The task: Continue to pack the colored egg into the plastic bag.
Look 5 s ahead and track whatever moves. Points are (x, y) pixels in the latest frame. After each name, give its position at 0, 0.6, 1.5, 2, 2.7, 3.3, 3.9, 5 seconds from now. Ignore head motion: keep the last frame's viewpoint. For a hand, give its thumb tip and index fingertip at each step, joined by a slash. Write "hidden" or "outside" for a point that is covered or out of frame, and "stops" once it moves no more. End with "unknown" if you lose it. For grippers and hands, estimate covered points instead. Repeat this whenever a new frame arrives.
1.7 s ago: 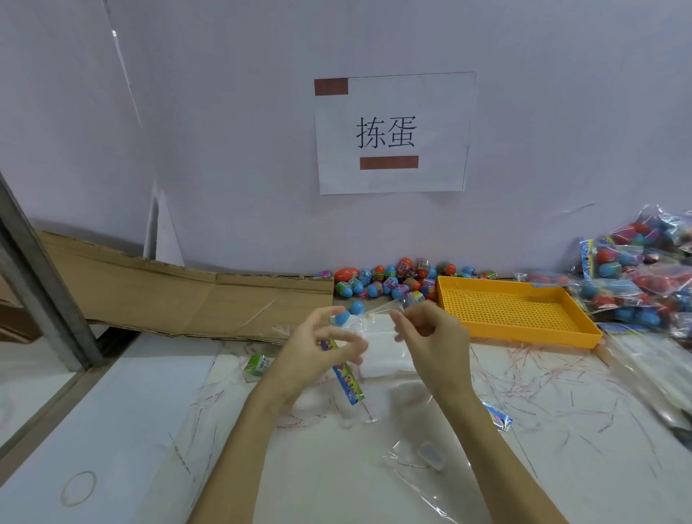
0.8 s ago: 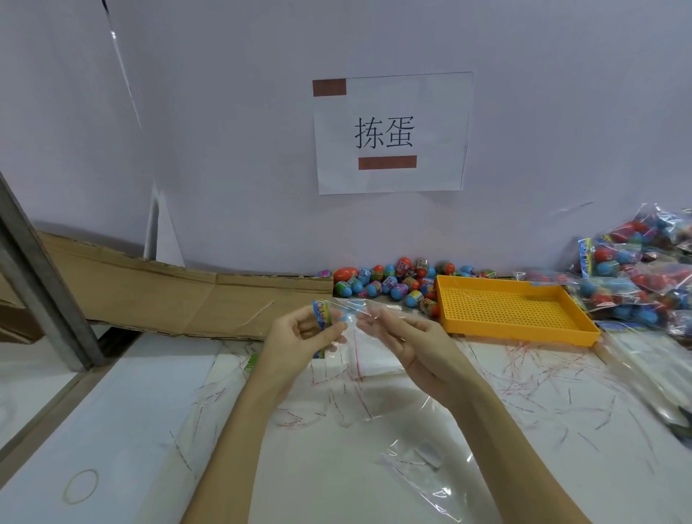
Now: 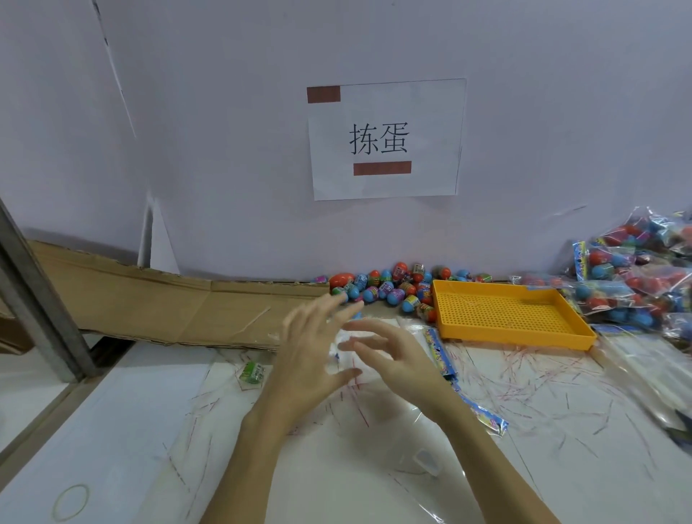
clear plastic bag with colorful header: (344, 348) (333, 360) (309, 351) (324, 348) (352, 350) (353, 360) (341, 370) (347, 353)
blue egg with green wrapper: hidden hidden hidden (371, 289) (374, 296) (368, 314) (334, 344) (336, 357)
left hand: (363, 362)/(358, 300) (349, 351)/(350, 322) (330, 327)/(314, 319) (346, 335)/(323, 314) (354, 337)/(346, 311) (360, 337)/(354, 307) (355, 347)/(361, 314) (367, 355)/(349, 324)
right hand: (356, 340)/(343, 322) (347, 342)/(326, 335) (407, 307)/(398, 301) (380, 287)/(382, 275) (383, 305)/(389, 283) (376, 311)/(372, 297) (347, 333)/(343, 328) (345, 339)/(349, 340)

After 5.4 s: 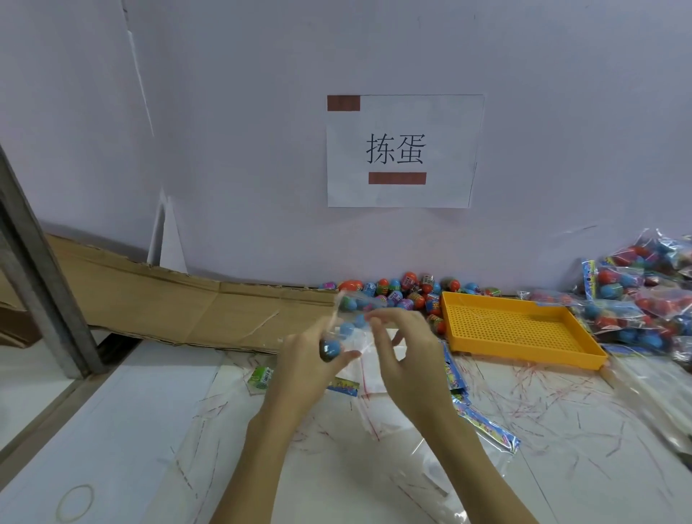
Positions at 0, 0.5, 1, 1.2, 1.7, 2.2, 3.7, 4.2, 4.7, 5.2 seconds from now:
clear plastic bag with colorful header: (345, 344) (318, 330) (332, 336) (340, 341) (352, 347) (349, 359) (341, 336) (339, 328) (355, 349) (345, 351)
blue egg with green wrapper: (330, 348) (309, 338) (319, 344) (327, 349) (341, 351) (337, 348) (337, 337) (339, 323) (347, 358) (326, 348)
blue egg with purple wrapper: hidden hidden (410, 299) (414, 306) (381, 314) (370, 328) (351, 347) (342, 343) (338, 348) (334, 353)
left hand: (360, 348)/(341, 323) (336, 326)/(319, 340) (347, 334)/(331, 348) (353, 339)/(336, 345) (373, 356)/(353, 338) (368, 342)/(363, 327) (337, 318)/(349, 326) (347, 324)/(333, 315) (382, 366)/(361, 306) (363, 358)/(346, 324)
right hand: (374, 323)/(368, 316) (406, 321)/(396, 299) (413, 295)/(405, 283) (408, 304)/(422, 286) (382, 323)/(384, 299) (372, 335)/(374, 315) (365, 339)/(361, 334) (372, 331)/(366, 325) (370, 344)/(357, 345) (365, 350)/(339, 329)

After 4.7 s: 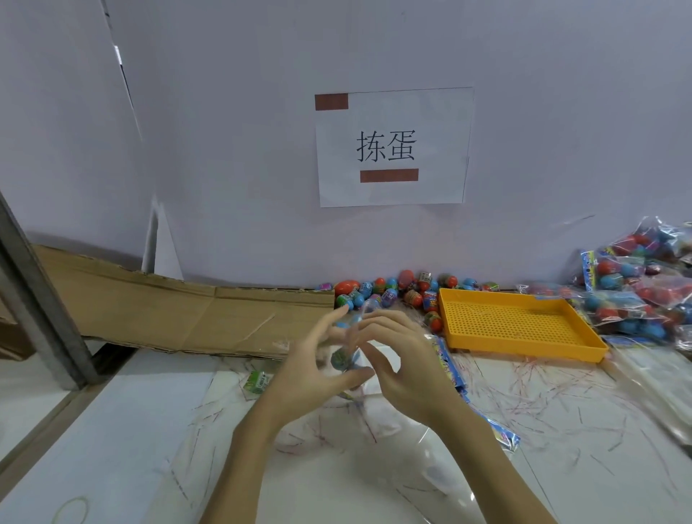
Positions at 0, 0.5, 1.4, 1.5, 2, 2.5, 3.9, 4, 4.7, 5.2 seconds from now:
clear plastic bag with colorful header: (348, 351) (338, 353) (315, 350) (316, 349) (336, 355) (341, 355) (330, 360) (325, 361) (335, 361) (346, 371)
blue egg with green wrapper: (341, 360) (320, 350) hidden hidden hidden hidden hidden hidden hidden hidden
blue egg with purple wrapper: (332, 350) (328, 356) (323, 378) (323, 377) (334, 382) hidden (335, 376) (331, 376) (339, 381) (350, 386)
blue egg with magenta patterned wrapper: hidden hidden hidden hidden (383, 309) (353, 324) (314, 346) (308, 344) (321, 346) (339, 350)
red egg with printed wrapper: hidden hidden hidden hidden hidden hidden (412, 300) (415, 300) (404, 310) (369, 324)
left hand: (375, 368)/(354, 307) (358, 359)/(340, 326) (348, 346)/(305, 306) (349, 347)/(308, 305) (365, 355)/(321, 302) (373, 362)/(340, 305) (339, 343)/(316, 321) (335, 340)/(321, 322) (352, 344)/(333, 323) (370, 357)/(352, 316)
right hand: (364, 345)/(351, 347) (358, 351)/(330, 331) (375, 316)/(367, 291) (377, 310)/(373, 288) (383, 303)/(379, 294) (357, 336)/(355, 310) (417, 321)/(405, 299) (426, 314)/(413, 292) (396, 308)/(402, 302) (375, 328)/(371, 307)

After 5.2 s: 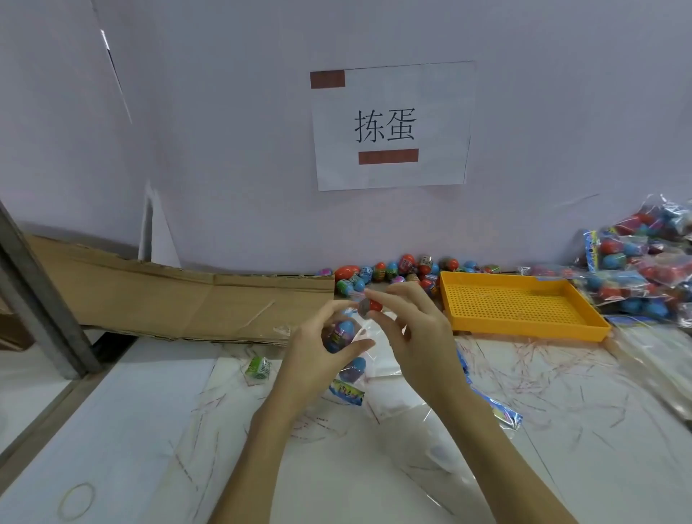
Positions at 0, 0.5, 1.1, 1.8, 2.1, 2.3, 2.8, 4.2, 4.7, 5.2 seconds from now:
clear plastic bag with colorful header: (348, 354) (354, 353) (348, 336) (329, 338) (327, 339) (348, 356) (364, 363) (373, 396) (372, 397) (357, 378)
blue egg with green wrapper: hidden hidden (334, 360) (326, 358) (321, 358) (335, 373) (358, 380) (363, 409) (363, 410) (342, 392)
blue egg with purple wrapper: (353, 370) (357, 367) (358, 354) (348, 343) (344, 345) (362, 369) (379, 374) (388, 407) (387, 410) (370, 393)
blue egg with magenta patterned wrapper: (341, 334) (340, 331) (330, 326) (311, 336) (309, 337) (331, 346) (352, 349) (363, 378) (363, 379) (347, 362)
red egg with printed wrapper: (370, 307) (369, 322) (351, 328) (328, 324) (322, 323) (352, 339) (369, 347) (381, 383) (381, 384) (368, 363)
left hand: (372, 340)/(353, 300) (365, 329)/(365, 300) (354, 317)/(337, 297) (311, 307)/(313, 310) (311, 305)/(313, 310) (342, 310)/(343, 317) (331, 317)/(336, 313) (354, 334)/(362, 334) (355, 339)/(365, 337) (330, 326)/(340, 324)
right hand: (377, 311)/(372, 290) (379, 316)/(371, 304) (379, 311)/(381, 290) (356, 333)/(350, 335) (357, 332)/(349, 335) (364, 319)/(357, 319) (378, 320)/(390, 305) (364, 337)/(358, 332) (362, 340)/(365, 336) (405, 323)/(405, 319)

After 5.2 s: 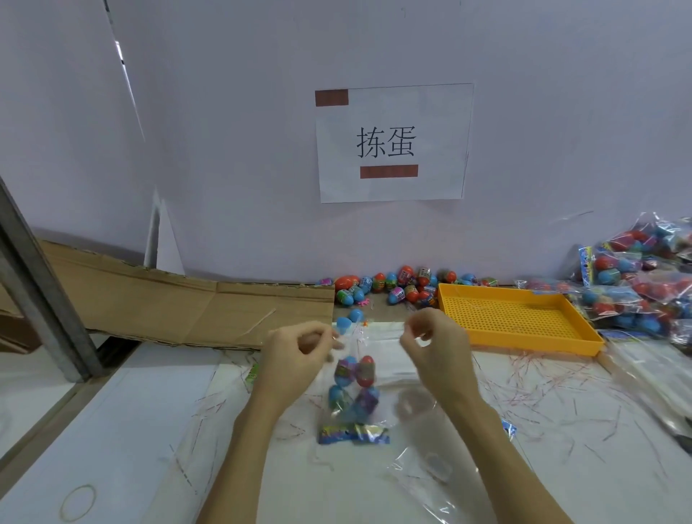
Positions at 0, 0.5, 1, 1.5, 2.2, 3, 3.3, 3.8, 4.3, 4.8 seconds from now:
clear plastic bag with colorful header: (355, 387) (320, 361) (337, 370) (348, 378) (355, 383) (354, 383) (356, 386) (350, 356) (359, 353) (349, 340)
blue egg with green wrapper: (339, 400) (307, 377) (322, 380) (333, 387) (341, 391) (338, 392) (341, 398) (354, 371) (364, 368) (363, 350)
blue egg with purple wrapper: (367, 402) (328, 374) (345, 388) (359, 393) (368, 394) (366, 396) (369, 400) (364, 346) (367, 340) (353, 325)
blue egg with magenta patterned wrapper: (345, 371) (314, 350) (331, 359) (343, 361) (347, 363) (345, 365) (344, 370) (330, 359) (337, 363) (337, 358)
red egg with printed wrapper: (365, 372) (332, 347) (353, 362) (364, 364) (367, 365) (366, 367) (365, 371) (338, 340) (341, 341) (331, 336)
left hand: (329, 335)/(339, 333) (297, 312)/(307, 312) (322, 315)/(330, 312) (332, 332)/(336, 326) (328, 345)/(330, 333) (330, 346)/(332, 336) (330, 346)/(341, 325) (326, 324)/(323, 320) (331, 328)/(332, 323) (320, 319)/(319, 324)
right hand: (403, 333)/(402, 329) (436, 336)/(440, 345) (365, 338)/(363, 326) (378, 340)/(370, 329) (383, 342)/(379, 333) (378, 350)/(375, 344) (374, 354)/(369, 335) (373, 335)/(366, 335) (384, 319)/(377, 325) (381, 338)/(375, 333)

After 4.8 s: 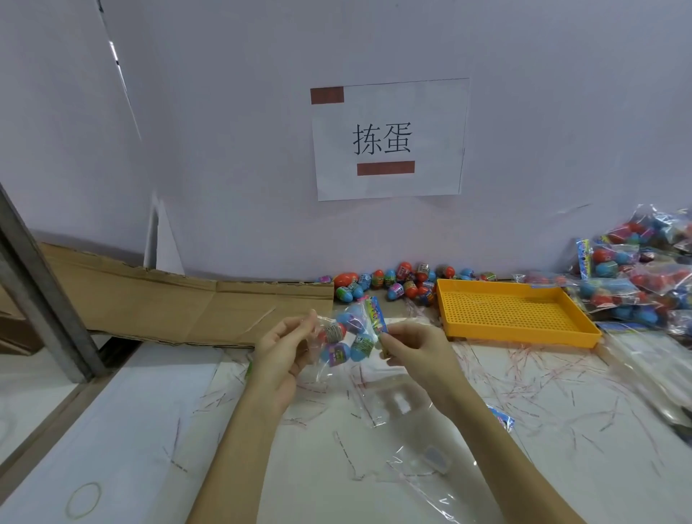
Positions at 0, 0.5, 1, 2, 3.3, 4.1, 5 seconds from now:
clear plastic bag with colorful header: (348, 336) (358, 357) (356, 346) (353, 354) (359, 315) (345, 342) (343, 367)
blue egg with green wrapper: (362, 346) (371, 347) (354, 333) (347, 340) (344, 310) (339, 355) (354, 374)
blue egg with purple wrapper: (351, 321) (344, 346) (352, 356) (344, 366) (363, 314) (340, 328) (328, 367)
blue egg with magenta patterned wrapper: (336, 354) (368, 381) (380, 337) (375, 348) (383, 323) (368, 359) (366, 344)
red egg with printed wrapper: (330, 333) (347, 376) (377, 356) (372, 368) hidden (364, 339) (343, 345)
left hand: (319, 316)/(318, 321) (343, 320)/(346, 329) (327, 306)/(340, 324) (331, 311)/(330, 320) (323, 300)/(303, 302) (315, 312)/(320, 315) (330, 318)/(329, 319)
right hand: (380, 333)/(374, 329) (391, 309)/(384, 301) (380, 323)/(369, 330) (380, 324)/(367, 331) (370, 332)/(377, 311) (374, 322)/(367, 324) (377, 325)/(358, 344)

